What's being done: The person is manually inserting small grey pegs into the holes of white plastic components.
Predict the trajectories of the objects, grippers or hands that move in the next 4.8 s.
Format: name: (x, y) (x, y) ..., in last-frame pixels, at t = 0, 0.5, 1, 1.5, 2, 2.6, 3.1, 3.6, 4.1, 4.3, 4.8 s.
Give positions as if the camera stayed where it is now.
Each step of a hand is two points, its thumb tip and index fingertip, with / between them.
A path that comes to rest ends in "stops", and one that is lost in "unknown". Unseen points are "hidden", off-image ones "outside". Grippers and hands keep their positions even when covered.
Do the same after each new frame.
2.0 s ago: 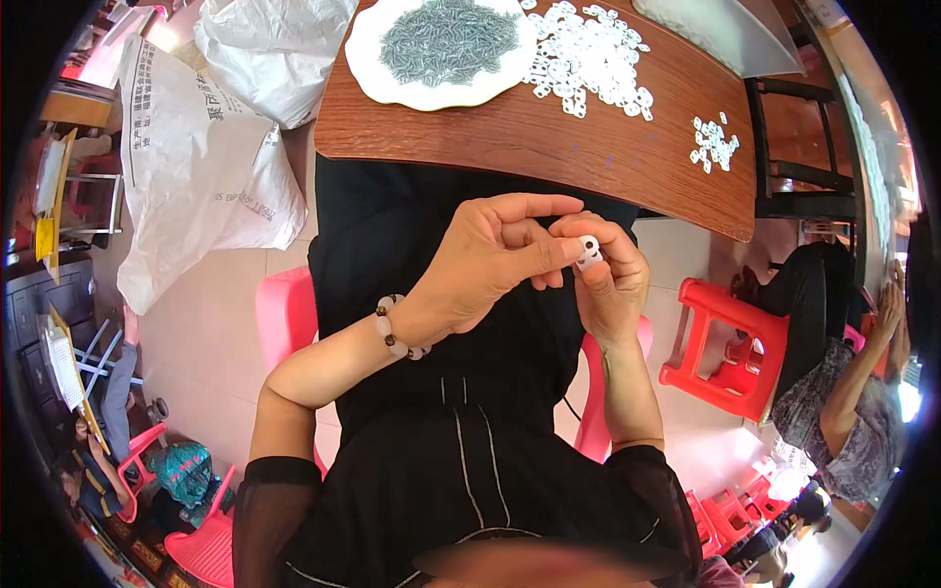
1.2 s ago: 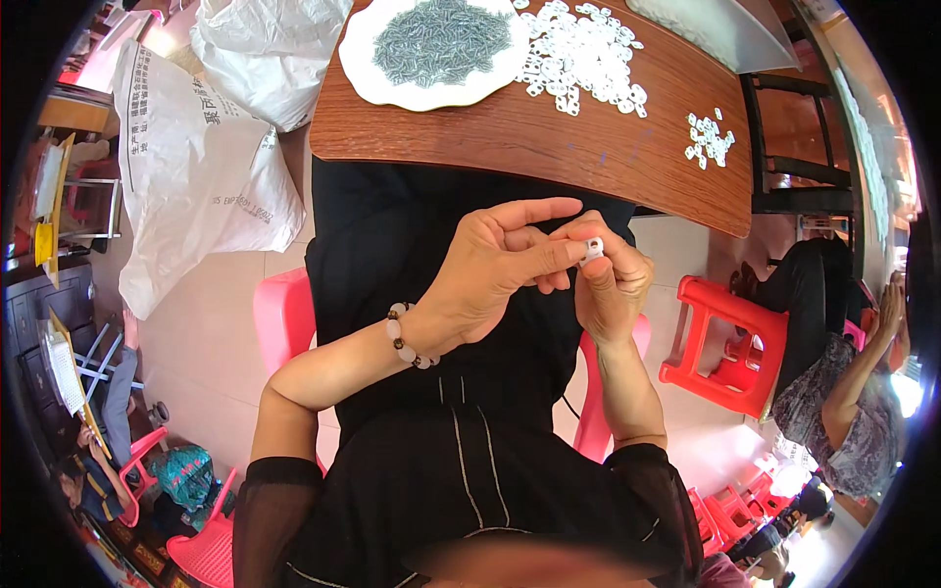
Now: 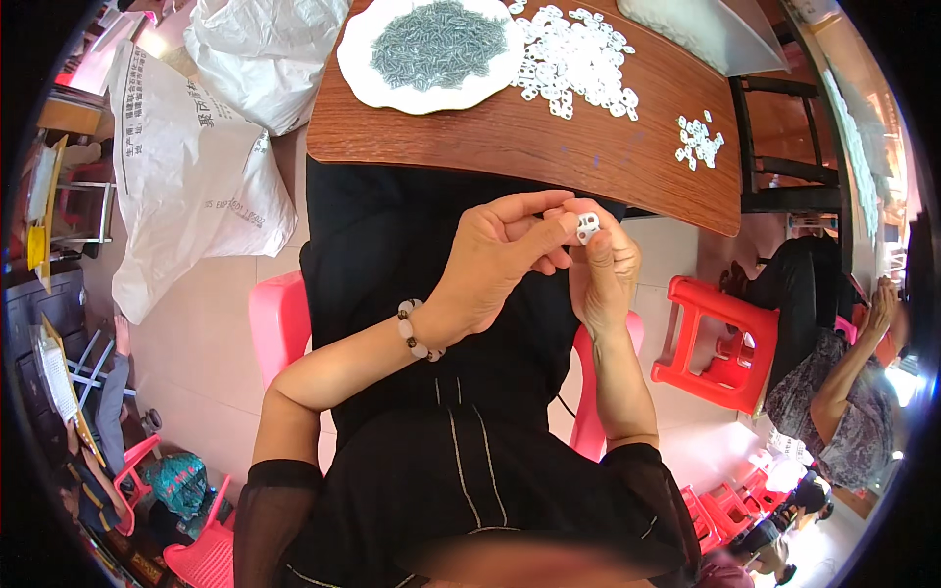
small white plastic component with holes: (587, 226) (587, 234) (580, 236) (576, 239) (559, 223) (563, 225) (556, 225) (572, 247) stops
left hand: (568, 224)/(575, 205) (555, 225)/(562, 226) (563, 235)/(571, 242) (558, 238)/(571, 242) (541, 227)/(555, 222) (543, 232)/(556, 229) (536, 226)/(548, 228) (549, 246)/(564, 254) (551, 254)/(565, 256) (551, 259)/(567, 256) (551, 260)/(567, 266)
right hand: (605, 235)/(568, 205) (600, 247)/(567, 208) (598, 258)/(555, 204) (584, 264)/(555, 209) (576, 237)/(572, 239) (565, 238)/(569, 250) (570, 244)/(565, 232) (578, 273)/(540, 218) (580, 273)/(543, 239) stops

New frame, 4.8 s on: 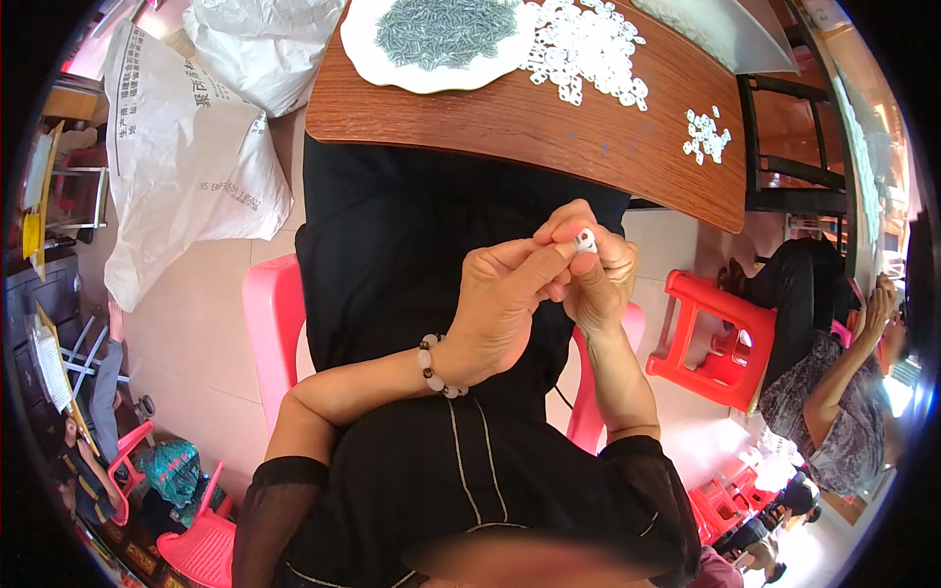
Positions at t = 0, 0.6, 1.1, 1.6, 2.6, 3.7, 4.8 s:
left hand: (558, 249)/(574, 256) (554, 244)/(569, 253) (551, 252)/(571, 252) (546, 247)/(559, 262) (545, 237)/(559, 251) (552, 243)/(566, 240) (548, 247)/(555, 264)
right hand: (586, 260)/(551, 235) (592, 278)/(542, 217) (594, 269)/(545, 232) (583, 260)/(541, 234) (596, 247)/(540, 222) (585, 263)/(540, 203) (576, 257)/(541, 236)

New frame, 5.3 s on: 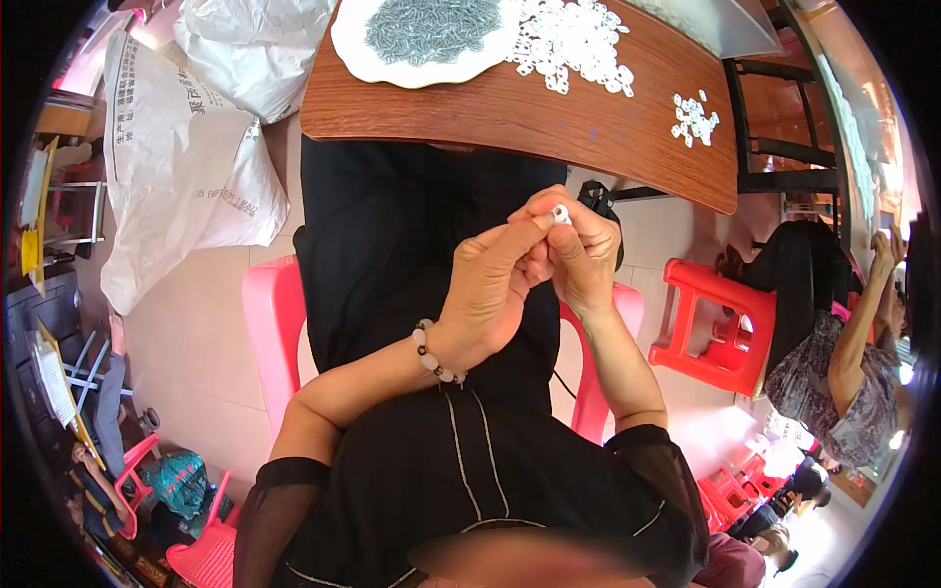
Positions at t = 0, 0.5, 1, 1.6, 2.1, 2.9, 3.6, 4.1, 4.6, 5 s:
small white plastic component with holes: (560, 216) (561, 215) (574, 222) (570, 220) (576, 218) (575, 219) (578, 227) (567, 215) (548, 186) (557, 192)
left hand: (535, 223)/(540, 241) (536, 218)/(554, 228) (545, 217)/(565, 233) (555, 218)/(563, 228) (559, 218)/(572, 221) (556, 215)/(567, 229) (553, 228)/(568, 237) (542, 219)/(554, 224) (535, 193)/(546, 182) (531, 179)/(547, 186)
right hand: (557, 228)/(529, 210) (582, 233)/(534, 180) (596, 236)/(542, 195) (577, 244)/(542, 186) (577, 243)/(549, 196) (575, 237)/(548, 195) (573, 242)/(547, 218) (556, 221)/(541, 213) (580, 202)/(568, 183) (567, 199)/(561, 198)

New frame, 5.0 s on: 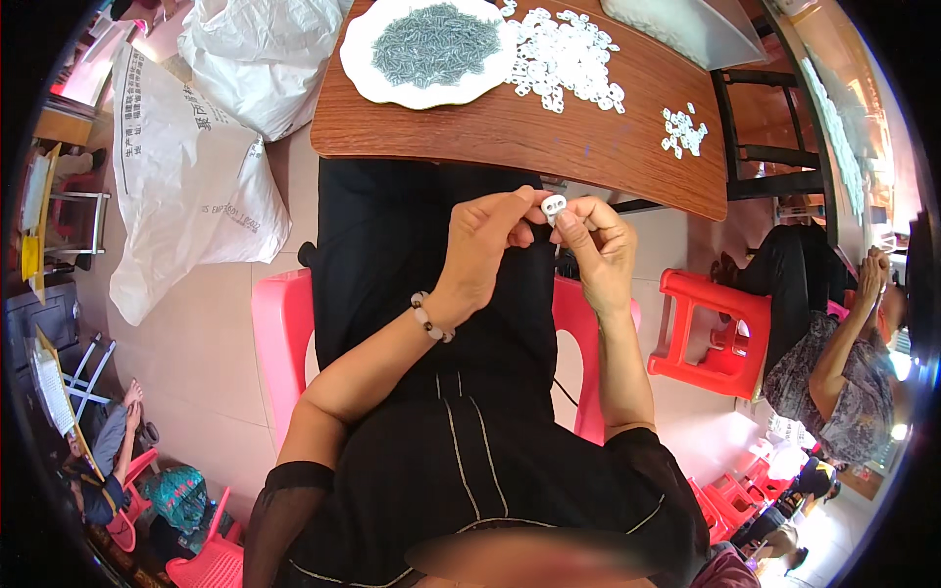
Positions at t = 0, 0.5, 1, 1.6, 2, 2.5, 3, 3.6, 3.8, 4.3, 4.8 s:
small white plastic component with holes: (554, 207) (554, 214) (548, 211) (553, 210) (556, 209) (557, 218) (569, 233) stops
left hand: (530, 196)/(545, 202) (544, 208)/(549, 212) (539, 206)/(546, 208) (542, 210)/(553, 209) (545, 210)/(555, 206) (542, 213)/(553, 217) (553, 231)/(564, 240) (553, 236)/(564, 245) (552, 239)/(566, 241) (553, 242)/(562, 259) (545, 235)/(558, 252)
right hand: (563, 214)/(558, 214) (561, 216)/(556, 223) (565, 212)/(555, 222) (569, 211)/(561, 215) (566, 217)/(561, 221) (593, 220)/(565, 190) (580, 252)/(535, 212) (576, 254)/(543, 219) (575, 253)/(543, 220) (572, 256)/(545, 226) (596, 246)/(532, 230)

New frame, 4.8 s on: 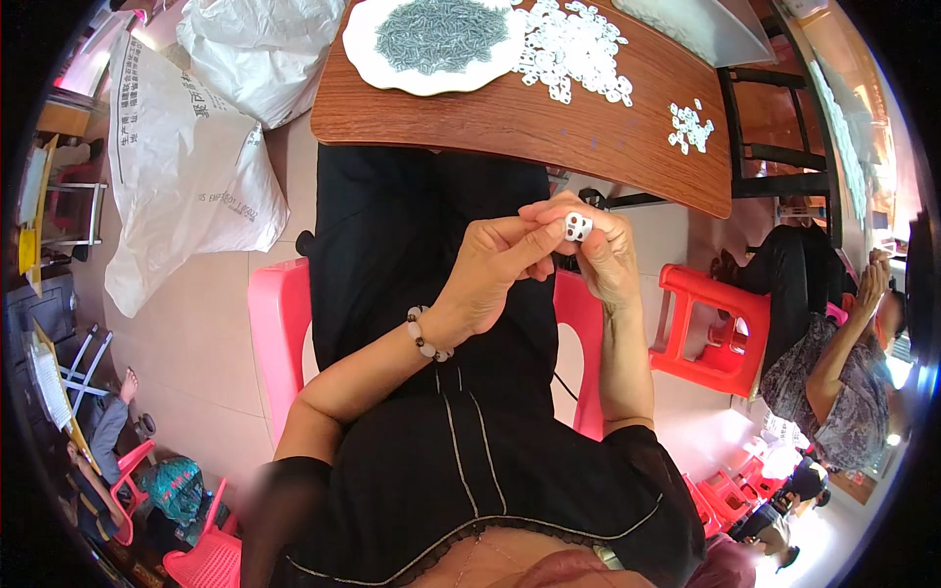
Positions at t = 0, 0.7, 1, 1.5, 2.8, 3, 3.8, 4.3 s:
small white plastic component with holes: (578, 226) (567, 223) (563, 221) (557, 219) (548, 230) (544, 232) stops
left hand: (552, 227)/(563, 244) (553, 228)/(565, 229) (544, 224)/(560, 227) (539, 226)/(552, 234) (521, 226)/(535, 241) stops
right hand: (604, 240)/(538, 221) (603, 208)/(529, 205) (595, 212)/(524, 207) (585, 211)/(528, 214) (574, 222)/(513, 211) (578, 231)/(516, 201) (566, 232)/(519, 200) (555, 249)/(506, 205)

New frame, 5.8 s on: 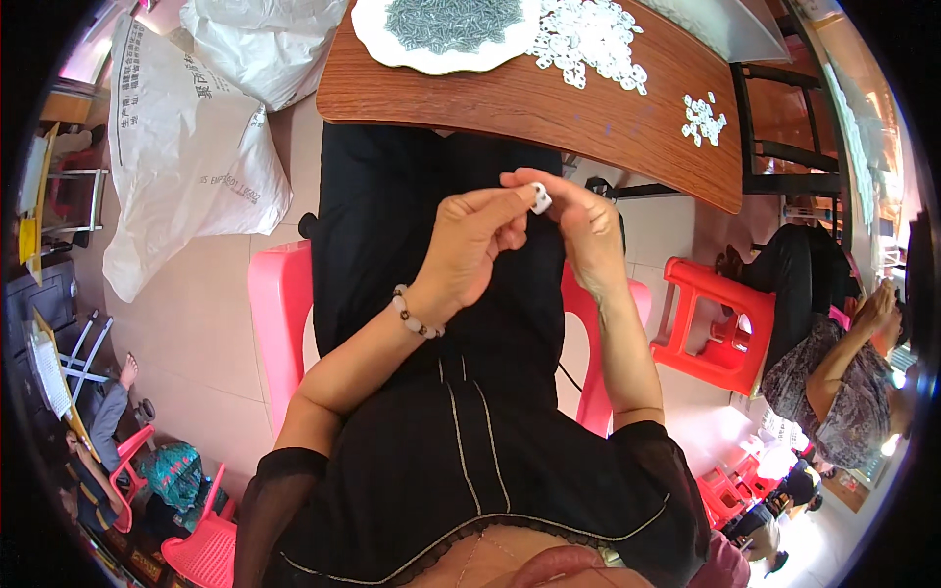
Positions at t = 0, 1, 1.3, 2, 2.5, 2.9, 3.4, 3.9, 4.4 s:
small white plastic component with holes: (540, 197) (513, 178) (517, 179) (520, 180) (572, 224) (579, 235) (581, 245) (574, 237) (576, 234)
left hand: (522, 192)/(530, 206) (501, 175)/(510, 179) (503, 177)/(513, 182) (504, 177)/(516, 184) (553, 216)/(557, 238) (561, 233)/(568, 250) (559, 240)/(567, 258) (555, 230)/(564, 248) (552, 235)/(561, 252)
right hand: (561, 201)/(527, 181) (543, 193)/(549, 203) (551, 170)/(559, 169) (549, 192)/(556, 184) (568, 250)/(540, 193) (582, 263)/(549, 212) (570, 271)/(551, 228) (589, 256)/(541, 212) (580, 248)/(545, 222)

